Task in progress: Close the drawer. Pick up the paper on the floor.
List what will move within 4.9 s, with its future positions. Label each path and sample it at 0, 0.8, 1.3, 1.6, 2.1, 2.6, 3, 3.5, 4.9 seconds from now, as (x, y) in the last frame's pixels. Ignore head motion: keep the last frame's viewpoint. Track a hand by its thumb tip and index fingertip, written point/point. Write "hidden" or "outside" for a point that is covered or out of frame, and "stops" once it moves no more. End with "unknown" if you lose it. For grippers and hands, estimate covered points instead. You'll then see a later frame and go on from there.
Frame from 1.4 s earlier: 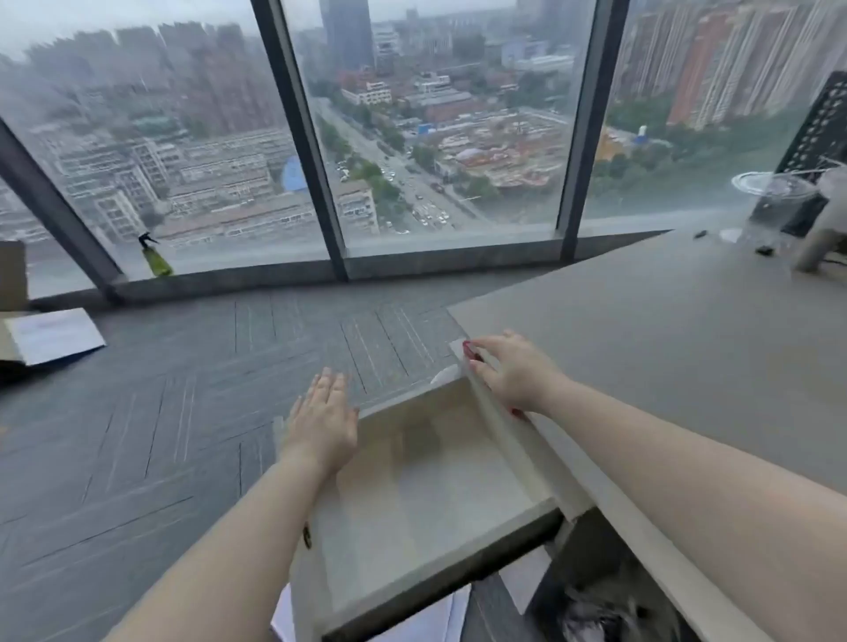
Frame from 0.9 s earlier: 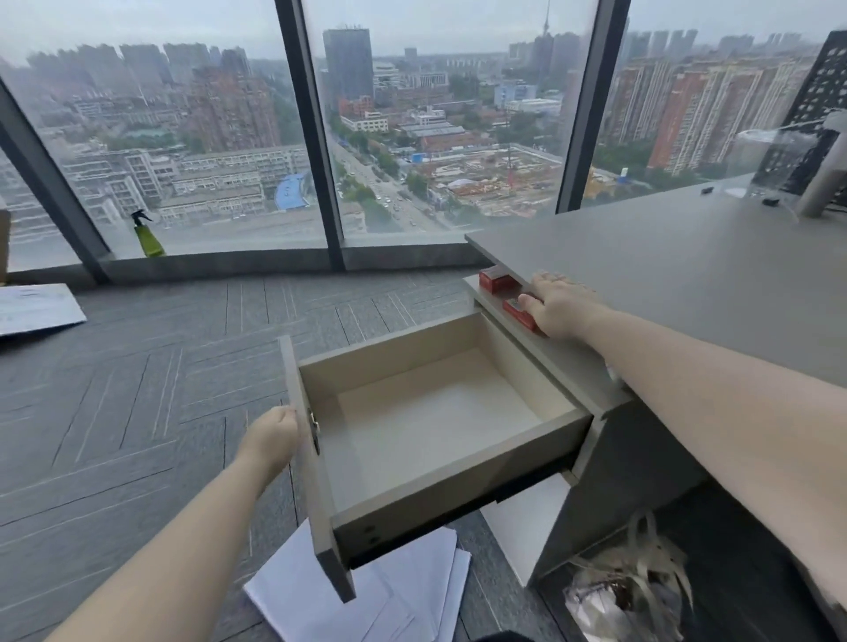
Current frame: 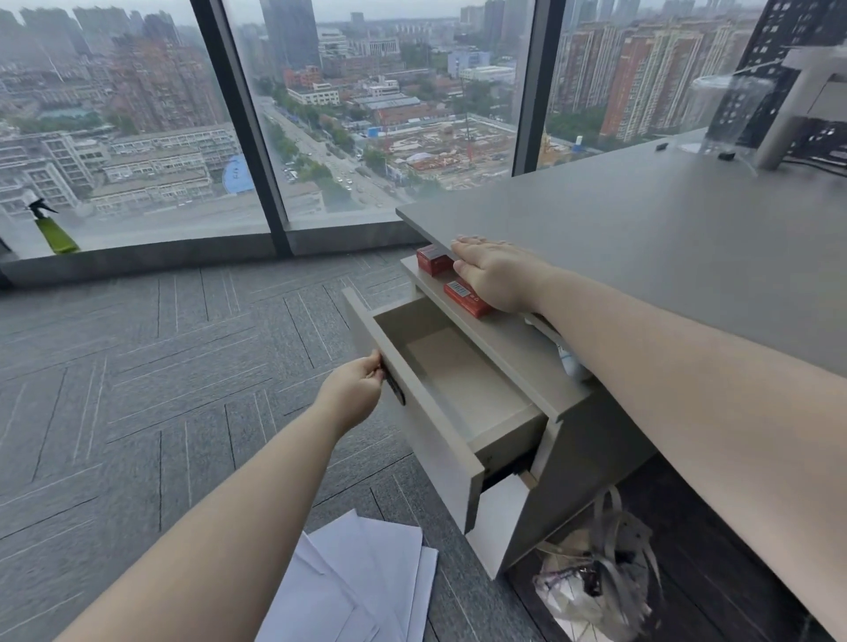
beige cabinet drawer with lock: (426, 394) (465, 367) stops
stack of white paper sheets: (351, 589) (351, 589) (351, 589) (351, 589) (351, 589) (351, 589) (351, 589) (321, 589) (342, 566)
left hand: (379, 369)/(381, 349) (435, 357)/(441, 329) (437, 343)/(435, 350) (440, 341)/(441, 350) (436, 350)/(430, 353) (318, 447)/(310, 442) (290, 580)/(286, 578) (290, 635)/(247, 634) (332, 594)/(326, 594)
right hand: (457, 260)/(452, 238) (453, 260)/(452, 240) (448, 260)/(451, 244) (450, 262)/(451, 239) (449, 273)/(451, 242) (355, 416)/(355, 395) (381, 534)/(395, 521) (407, 583)/(426, 563) (382, 578)/(377, 567)

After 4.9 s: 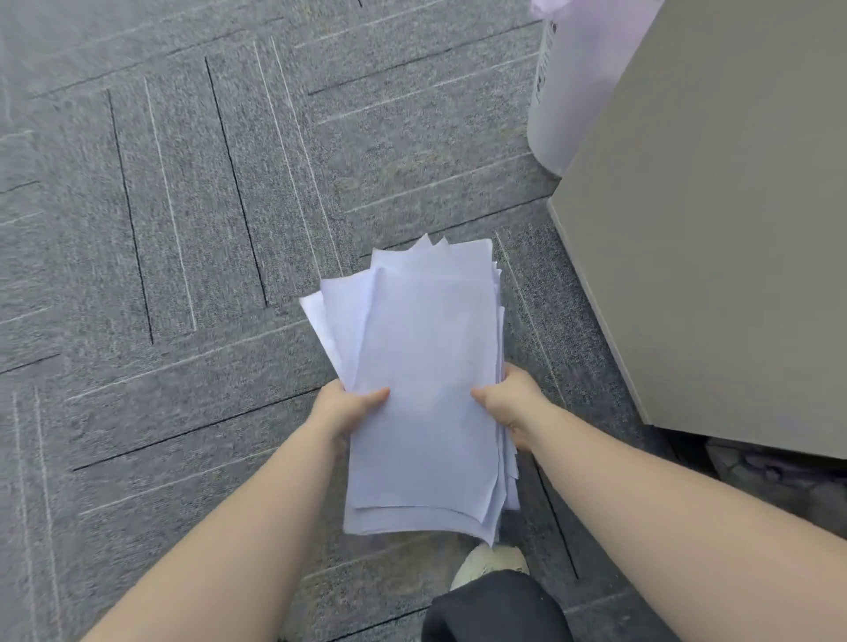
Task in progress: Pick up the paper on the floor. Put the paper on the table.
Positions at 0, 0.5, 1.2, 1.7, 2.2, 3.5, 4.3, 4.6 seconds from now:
left hand: (392, 395)/(381, 387) outside unknown
right hand: (475, 393)/(467, 373) outside unknown

